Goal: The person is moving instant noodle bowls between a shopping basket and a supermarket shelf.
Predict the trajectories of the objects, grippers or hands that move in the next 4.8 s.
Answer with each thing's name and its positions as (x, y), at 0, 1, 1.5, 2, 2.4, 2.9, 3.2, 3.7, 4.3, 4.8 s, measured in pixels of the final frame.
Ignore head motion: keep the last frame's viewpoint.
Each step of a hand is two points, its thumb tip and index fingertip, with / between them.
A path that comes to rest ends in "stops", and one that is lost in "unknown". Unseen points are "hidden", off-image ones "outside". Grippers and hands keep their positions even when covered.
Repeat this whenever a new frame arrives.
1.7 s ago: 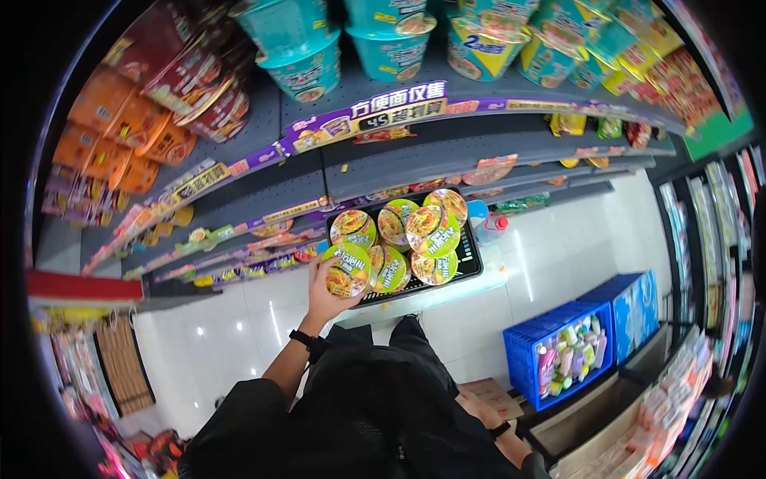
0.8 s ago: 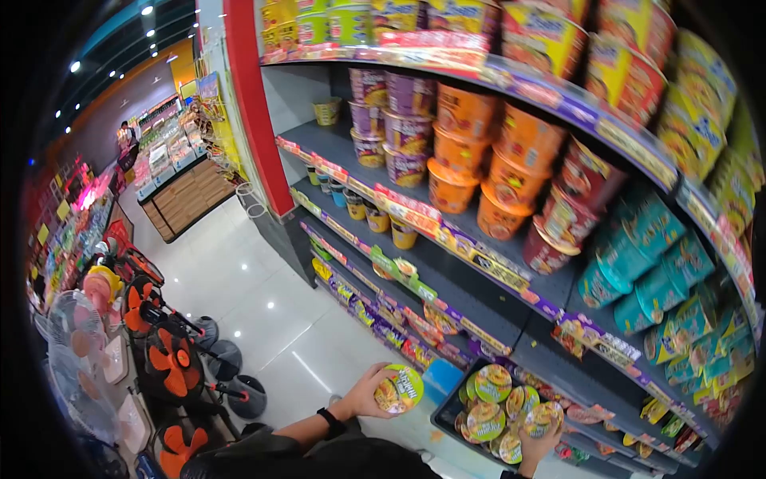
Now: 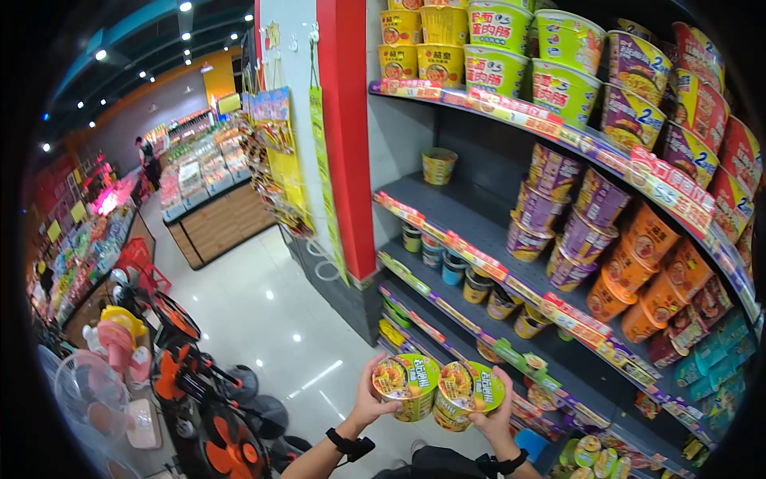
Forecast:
green instant noodle bowl: (407, 384) (435, 130) (445, 140) (445, 137) (444, 133) (453, 136) stops
green instant noodle bowl: (467, 393) (472, 220) (446, 135) (432, 114) (438, 116) (449, 115) stops
left hand: (404, 402)/(386, 351) (446, 124)/(425, 107) (444, 143)/(430, 127) (439, 140)/(423, 127) (439, 136)/(422, 120) (441, 140)/(434, 121) (414, 223)/(440, 217) (399, 359)/(413, 354) (508, 433)/(520, 422) (597, 474)/(615, 460)
right hand: (467, 414)/(496, 368) (454, 227)/(495, 206) (428, 134)/(461, 120) (425, 106)/(439, 101) (430, 107)/(447, 103) (408, 190)/(416, 180) (473, 336)/(482, 342) (377, 463)/(371, 467) outside outside

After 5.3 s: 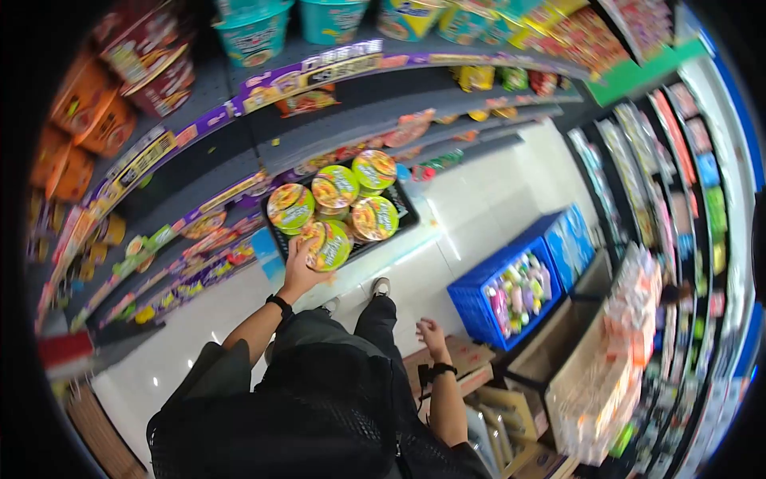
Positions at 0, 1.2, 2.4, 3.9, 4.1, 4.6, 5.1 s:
green instant noodle bowl: (326, 244) (268, 374) (102, 426) hidden hidden hidden hidden
green instant noodle bowl: (375, 218) (291, 354) (87, 389) hidden hidden hidden hidden
left hand: (331, 267)/(316, 233) (255, 427)/(233, 402) unknown
right hand: (416, 320)/(419, 315) (313, 417)/(279, 347) unknown

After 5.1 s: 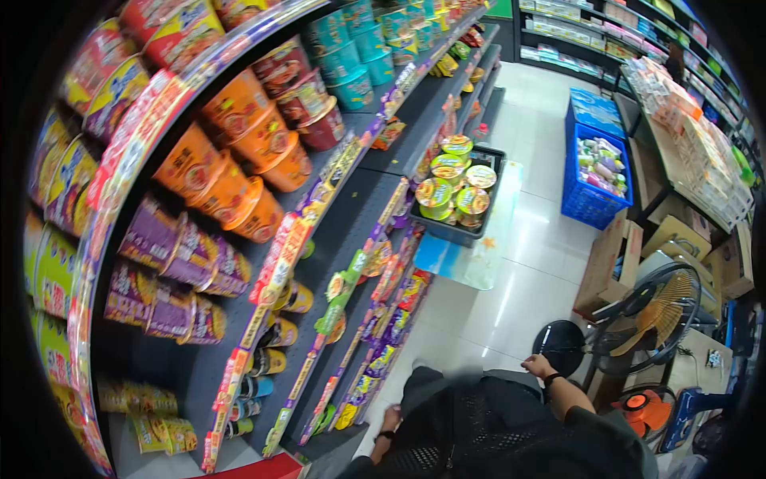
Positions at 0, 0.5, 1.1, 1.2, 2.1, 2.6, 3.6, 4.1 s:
green instant noodle bowl: (433, 194) (433, 194) (441, 202) (443, 207) (544, 304) (510, 299) (402, 468) outside
green instant noodle bowl: (446, 168) (446, 168) (446, 168) (446, 168) (489, 181) (502, 249) (384, 413) (351, 427)
left hand: (405, 399)/(400, 396) (440, 257)/(417, 236) (452, 186)/(433, 173) (452, 193)/(432, 179) (550, 287)/(525, 304) (525, 303)/(494, 301) (417, 470)/outside outside
right hand: (521, 362)/(524, 361) (545, 360)/(545, 361) (562, 286)/(562, 287) (561, 259)/(562, 262) (482, 184)/(477, 168) (521, 240)/(497, 225) (396, 425)/(353, 419) (356, 432)/(312, 428)

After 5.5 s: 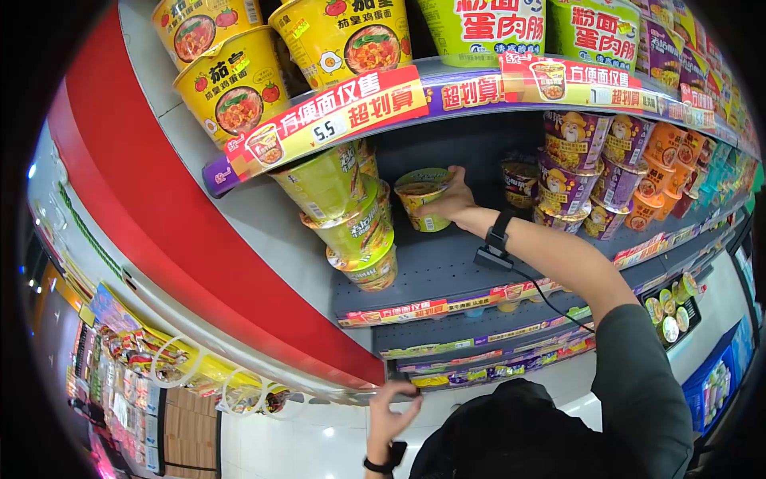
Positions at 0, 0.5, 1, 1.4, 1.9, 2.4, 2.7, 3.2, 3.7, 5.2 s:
green instant noodle bowl: (674, 318) (674, 318) (674, 318) (674, 318) (674, 318) (676, 319) (678, 320) (684, 333) (697, 382) outside
green instant noodle bowl: (700, 277) (700, 277) (700, 277) (700, 277) (700, 277) (700, 277) (700, 277) (700, 277) (706, 302) (644, 430)
left hand: (418, 395)/(412, 386) (457, 388)/(447, 371) (549, 385)/(539, 361) (644, 381)/(638, 362) (672, 345)/(674, 334) (686, 320)/(695, 298) (690, 318)/(695, 297) (707, 323)/(702, 307) (724, 371)/(715, 374) outside
right hand: (416, 209)/(450, 167) (461, 231)/(476, 164) (648, 369)/(652, 366) (636, 440)/(636, 443) (646, 452)/(642, 456) (684, 424)/(681, 428) (693, 416)/(691, 419) (714, 316)/(718, 300) (712, 307)/(717, 288) (690, 423)/(665, 402)

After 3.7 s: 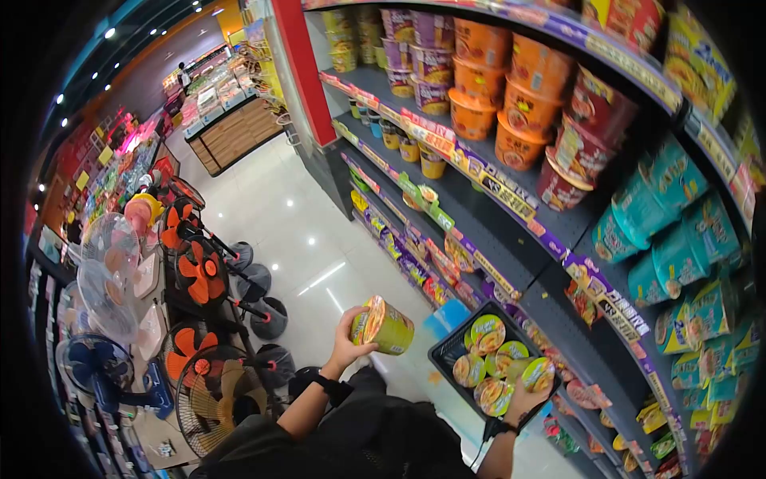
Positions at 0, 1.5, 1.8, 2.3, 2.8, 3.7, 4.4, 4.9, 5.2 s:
green instant noodle bowl: (383, 327) (276, 195) (271, 171) (292, 135) (294, 116) (343, 65) (418, 56) stops
green instant noodle bowl: (531, 376) (308, 178) (304, 149) (347, 74) (393, 34) stops
left hand: (377, 342)/(368, 307) (260, 191)/(258, 178) (265, 161)/(265, 151) (282, 126)/(284, 113) (278, 108)/(287, 95) (299, 84)/(311, 70) (291, 107)/(297, 98) (321, 121)/(333, 116) (336, 147)/(351, 142)
right hand: (520, 374)/(550, 374) (288, 168)/(310, 133) (296, 135)/(305, 113) (312, 67)/(337, 46) (359, 27)/(381, 18) (310, 57)/(327, 45) (387, 47)/(402, 38) (320, 87)/(337, 81) (370, 203)/(383, 212)

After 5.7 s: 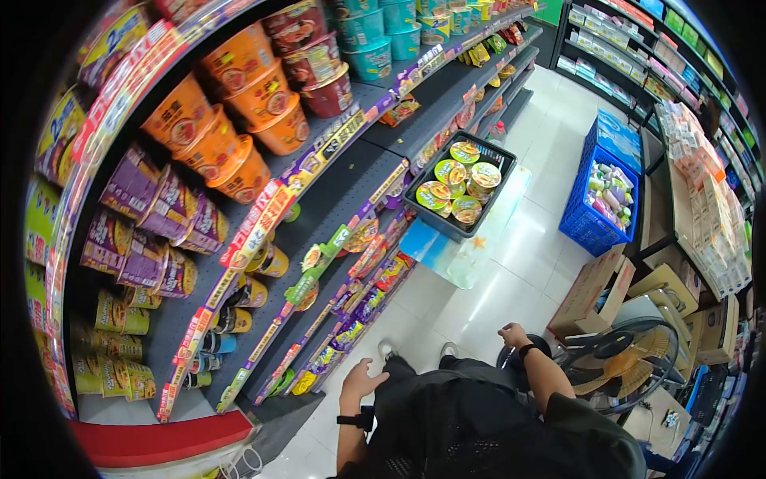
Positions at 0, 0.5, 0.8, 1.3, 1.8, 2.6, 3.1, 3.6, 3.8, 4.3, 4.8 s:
green instant noodle bowl: (433, 196) (433, 196) (436, 201) (441, 208) (490, 247) (501, 267) (462, 363) (417, 416) (389, 446) (319, 472) (252, 453)
green instant noodle bowl: (483, 178) (483, 178) (483, 178) (483, 178) (500, 193) (519, 231) (478, 315) (391, 385) (347, 415) (211, 391) (122, 301)
left hand: (387, 373)/(368, 357) (432, 260)/(422, 250) (447, 197)/(439, 178) (455, 199)/(439, 172) (517, 216)/(481, 201) (537, 263)/(496, 252) (498, 393)/(457, 408) (429, 453)/(402, 456) (387, 462)/(363, 474) outside (237, 478)/(216, 466)
right hand: (495, 329)/(499, 329) (539, 295)/(540, 296) (562, 296)/(564, 299) (550, 222)/(551, 219) (509, 193)/(494, 169) (549, 236)/(518, 210) (529, 335)/(470, 305) (413, 416)/(356, 393) (354, 438)/(303, 417) (211, 436)/(175, 405) (112, 351)/(102, 321)

